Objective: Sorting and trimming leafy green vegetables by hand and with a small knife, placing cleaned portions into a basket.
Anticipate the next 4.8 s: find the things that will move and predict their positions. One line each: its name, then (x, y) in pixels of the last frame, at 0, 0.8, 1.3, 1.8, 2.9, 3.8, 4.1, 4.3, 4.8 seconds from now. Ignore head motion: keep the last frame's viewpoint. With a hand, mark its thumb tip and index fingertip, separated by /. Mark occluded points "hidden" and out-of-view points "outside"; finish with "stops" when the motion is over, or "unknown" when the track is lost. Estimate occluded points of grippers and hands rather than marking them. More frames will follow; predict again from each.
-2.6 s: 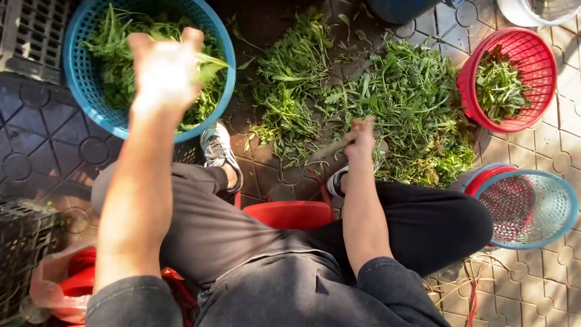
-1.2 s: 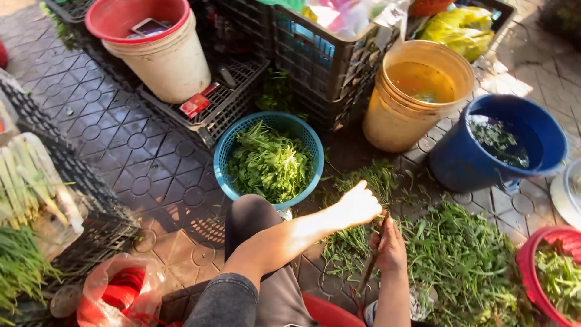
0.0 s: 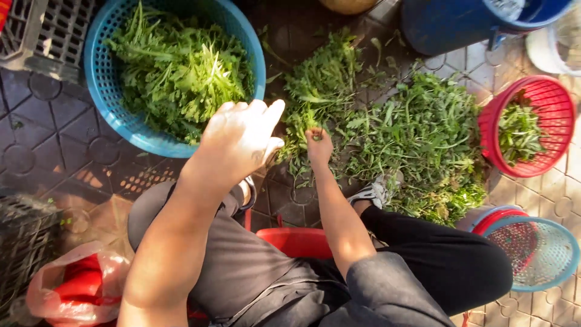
small knife: hidden (359, 181) (357, 158) hidden (405, 176) (336, 171) (337, 170) (337, 168) (342, 175)
leafy green sprig: (305, 127) (345, 123) (263, 85) hidden hidden hidden hidden hidden hidden
leafy green sprig: hidden hidden hidden (304, 139) (364, 142) (342, 126) (347, 125) (342, 129) (340, 159)
left hand: (284, 143)/(281, 110) (344, 127)/(337, 122) (258, 104)/(237, 109) (276, 144)/(275, 102) (345, 147)/(349, 139) (342, 130)/(336, 134) (349, 122)/(346, 131) (353, 129)/(348, 140) (359, 175)/(339, 185)
right hand: (309, 132)/(310, 133) (381, 144)/(358, 133) (396, 145)/(379, 141) (318, 149)/(324, 146) (394, 162)/(398, 161) (357, 136)/(345, 126) (375, 137)/(365, 129) (365, 138)/(344, 128) (370, 141)/(344, 128)

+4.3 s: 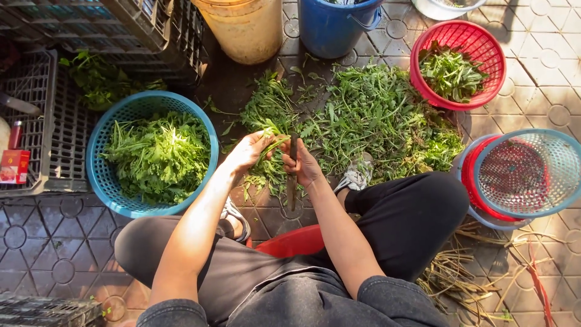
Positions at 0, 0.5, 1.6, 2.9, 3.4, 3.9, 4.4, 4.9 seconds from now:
small knife: (292, 171) (290, 172) (275, 167) (319, 187) (312, 137) (299, 170) (318, 157) (317, 147)
leafy green sprig: (274, 138) (272, 158) (225, 141) hidden hidden hidden hidden hidden
leafy green sprig: hidden hidden hidden (272, 164) (265, 146) (277, 130) hidden hidden
left hand: (276, 133)/(278, 143) (281, 160)/(272, 175) (192, 103)/(217, 111) (136, 140)/(117, 120) (245, 139)/(244, 134) (267, 140)/(266, 143) (183, 148)/(164, 127) (212, 155)/(206, 129)
right hand: (300, 138)/(283, 138) (294, 136)/(274, 136) (276, 132)/(261, 128) (294, 174)/(293, 168) (295, 143)/(297, 142) (295, 130)/(285, 135) (340, 124)/(335, 132) (299, 149)/(300, 150)

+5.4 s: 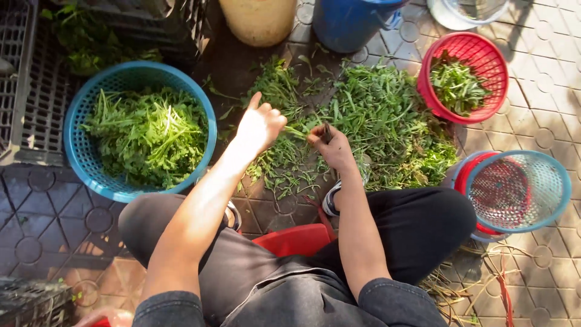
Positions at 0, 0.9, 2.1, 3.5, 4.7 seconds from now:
small knife: (327, 134) (316, 169) (331, 155) (268, 155) hidden
left hand: (282, 128)/(278, 123) (184, 135)/(162, 114) (288, 132)/(285, 130) (239, 127)/(244, 131) (204, 153)/(192, 112)
right hand: (309, 134)/(312, 131) (335, 137)/(329, 141) (330, 132)/(330, 131) (278, 141)/(245, 145) (305, 156)/(305, 151)

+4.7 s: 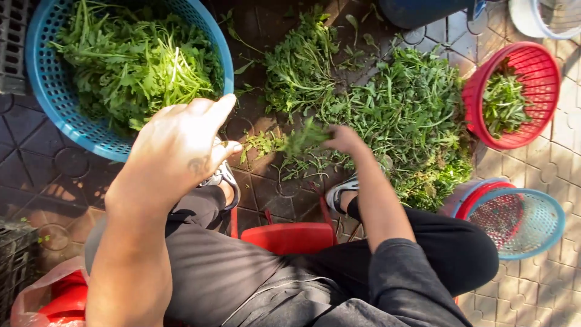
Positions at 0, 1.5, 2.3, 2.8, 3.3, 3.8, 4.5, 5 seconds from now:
small knife: hidden (326, 176) (337, 169) (329, 171) (337, 153) (331, 159) (320, 170) (316, 153)
leafy green sprig: (304, 139) (319, 131) (300, 129) (298, 109) hidden hidden hidden hidden
leafy green sprig: hidden hidden hidden hidden hidden (294, 135) (308, 127) hidden
left hand: (232, 154)/(228, 99) (309, 129)/(305, 124) (312, 138)/(310, 121) (304, 123)/(297, 112) (196, 112)/(169, 74) (236, 140)/(233, 95) (308, 130)/(300, 133) (192, 119)/(160, 60)
right hand: (324, 145)/(324, 136) (346, 132)/(324, 127) (355, 142)/(337, 125) (366, 135)/(332, 125) (381, 133)/(362, 131) (296, 139)/(302, 141) (337, 134)/(316, 127) (336, 116)/(333, 127)

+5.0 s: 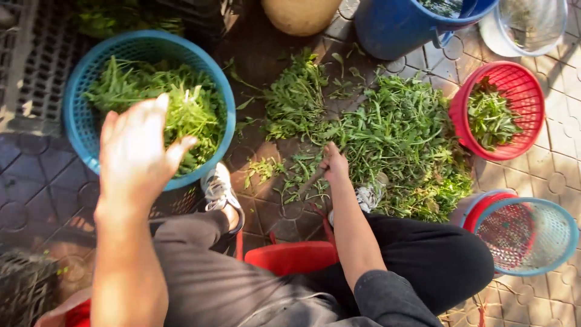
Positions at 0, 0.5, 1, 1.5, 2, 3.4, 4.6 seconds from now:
small knife: (315, 176) (329, 155) (346, 130) (331, 176) hidden (296, 186) (324, 200)
bunch of leafy greens: (300, 82) (302, 67) (292, 85) (270, 158) stops
leafy green sprig: hidden hidden hidden hidden (271, 180) (196, 128) hidden
left hand: (197, 145)/(172, 100) (222, 184)/(218, 136) (252, 172)/(248, 122) (239, 183)/(228, 138) (246, 186)/(235, 146) (207, 149)/(185, 116) (288, 154)/(286, 153)
right hand: (330, 141)/(328, 151) (303, 97)/(322, 90) (306, 123)/(312, 113) (297, 182)/(295, 179) (280, 184)/(282, 180) (304, 158)/(297, 160) (338, 158)/(316, 162)

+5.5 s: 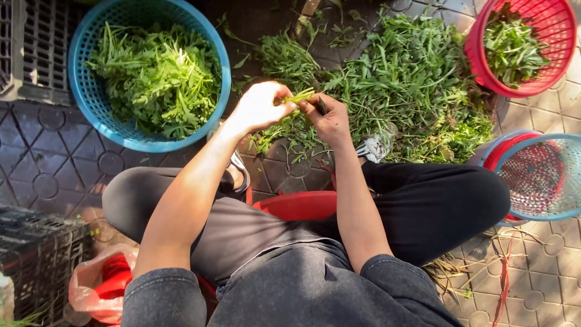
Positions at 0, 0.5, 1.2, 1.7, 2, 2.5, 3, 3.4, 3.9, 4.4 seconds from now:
small knife: (321, 107) (284, 132) hidden hidden hidden hidden (309, 94) (347, 92) (318, 134) (358, 109)
bunch of leafy greens: (281, 132) (281, 132) (281, 132) (270, 113) (283, 109) stops
leafy green sprig: (296, 98) (244, 89) hidden hidden hidden hidden hidden hidden hidden hidden
leafy green sprig: hidden hidden hidden hidden hidden (309, 94) (268, 80) (307, 81) (320, 90) (261, 69)
left hand: (293, 105)/(291, 104) (236, 79)/(245, 74) (139, 54)/(105, 20) (67, 36)/(45, 20) (126, 42)/(105, 18) (158, 60)/(139, 36) (243, 71)/(240, 62) (301, 85)/(296, 82) (313, 99)/(318, 88) (246, 73)/(252, 53)
right hand: (302, 101)/(304, 101) (303, 96)/(280, 71) (314, 96)/(321, 99) (288, 122)/(296, 113) (324, 101)/(332, 99) (313, 104)/(314, 108) (295, 98)/(297, 96) (337, 79)/(332, 73) (329, 93)/(318, 81) (402, 94)/(380, 91)

